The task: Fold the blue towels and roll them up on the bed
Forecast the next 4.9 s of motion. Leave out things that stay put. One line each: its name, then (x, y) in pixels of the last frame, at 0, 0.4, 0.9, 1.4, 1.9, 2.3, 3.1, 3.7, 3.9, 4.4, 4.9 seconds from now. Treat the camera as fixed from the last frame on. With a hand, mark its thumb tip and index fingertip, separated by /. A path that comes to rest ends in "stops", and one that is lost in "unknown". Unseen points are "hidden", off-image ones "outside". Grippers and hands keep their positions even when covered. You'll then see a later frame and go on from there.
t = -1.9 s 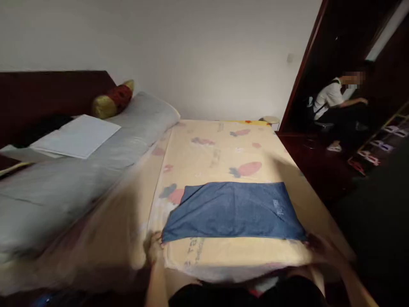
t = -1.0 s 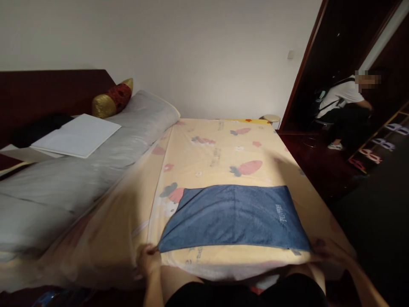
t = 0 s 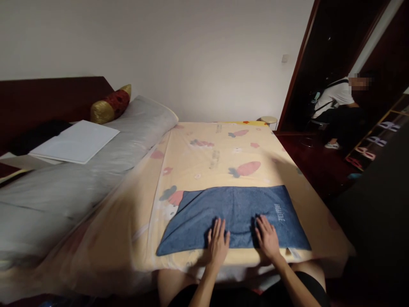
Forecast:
left hand: (226, 235)/(224, 221) (201, 237)/(202, 232) (183, 209)/(182, 201) (194, 197)/(190, 192) (219, 199)/(220, 191) (227, 218)/(228, 206) (207, 224)/(202, 214) (175, 237)/(167, 229) (172, 236)/(165, 228) (193, 203)/(189, 198) (190, 196)/(186, 190)
right hand: (257, 232)/(256, 220) (283, 229)/(285, 222) (280, 214)/(282, 205) (273, 197)/(277, 190) (249, 199)/(250, 191) (239, 220)/(239, 208) (250, 247)/(249, 233) (289, 245)/(294, 235) (288, 245)/(294, 233) (245, 240)/(245, 225) (250, 241)/(248, 232)

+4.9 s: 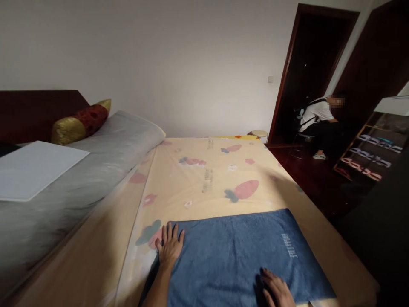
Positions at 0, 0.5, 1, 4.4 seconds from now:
left hand: (181, 232)/(176, 224) (181, 228)/(177, 221) (209, 233)/(209, 221) (182, 235)/(180, 222)
right hand: (263, 293)/(258, 279) (230, 233)/(231, 221) (261, 224)/(260, 216) unknown

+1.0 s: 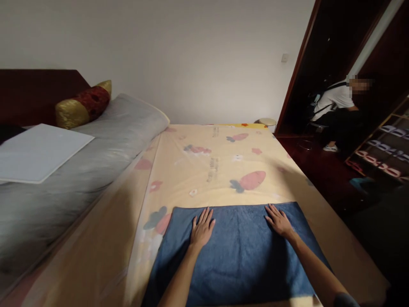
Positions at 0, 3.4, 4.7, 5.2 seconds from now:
blue towel: (239, 251) (239, 247) (239, 247) (237, 237)
left hand: (214, 222)/(213, 211) (186, 223)/(184, 211) (218, 220)/(217, 210) (236, 205)/(235, 205)

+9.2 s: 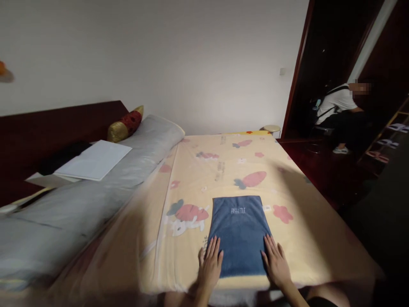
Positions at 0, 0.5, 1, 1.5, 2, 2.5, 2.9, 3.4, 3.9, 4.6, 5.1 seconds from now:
blue towel: (240, 235) (238, 228) (237, 220) (236, 219) (239, 233) stops
left hand: (220, 253)/(220, 238) (235, 228)/(238, 217) (221, 207)/(221, 199) (223, 212)/(223, 204) (234, 245)/(235, 232) (227, 271)/(234, 260) (209, 275)/(218, 268) (208, 268)/(207, 269) (205, 263)/(204, 261) (229, 270)/(234, 266) (210, 265)/(207, 273)
right hand: (260, 253)/(262, 237) (240, 230)/(237, 219) (247, 207)/(249, 198) (245, 211)/(246, 202) (243, 248)/(241, 232) (264, 272)/(258, 261) (276, 272)/(269, 266) (278, 264)/(277, 265) (278, 257)/(279, 259) (253, 270)/(248, 265) (280, 264)/(277, 262)

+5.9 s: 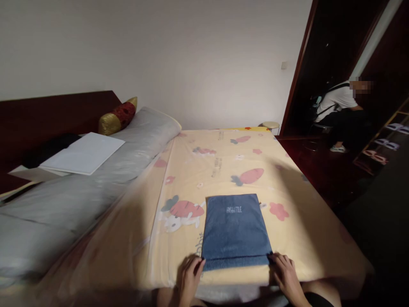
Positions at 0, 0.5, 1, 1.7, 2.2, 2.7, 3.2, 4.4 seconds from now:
left hand: (203, 262)/(204, 264) (197, 270)/(201, 267) (211, 267)/(216, 254) (217, 262)/(220, 252) (198, 258)/(200, 257) (217, 278)/(226, 267) (209, 265)/(216, 261) (219, 259)/(220, 243)
right hand: (275, 270)/(268, 257) (274, 264)/(269, 259) (264, 265)/(255, 253) (262, 265)/(255, 255) (270, 261)/(267, 253) (266, 276)/(256, 258) (266, 260)/(260, 259) (263, 260)/(254, 245)

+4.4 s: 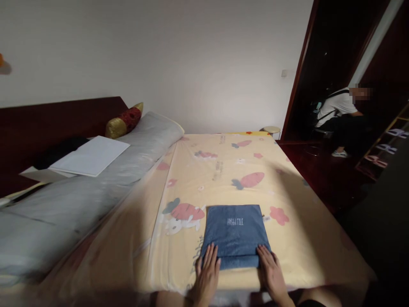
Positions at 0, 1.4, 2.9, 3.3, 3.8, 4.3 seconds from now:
left hand: (218, 263)/(220, 247) (228, 264)/(236, 251) (212, 270)/(222, 252) (205, 267)/(212, 259) (232, 263)/(237, 246) (233, 258)/(237, 245)
right hand: (263, 266)/(254, 250) (248, 260)/(240, 252) (264, 266)/(256, 253) (266, 262)/(260, 254) (248, 259)/(243, 244) (242, 256)/(239, 242)

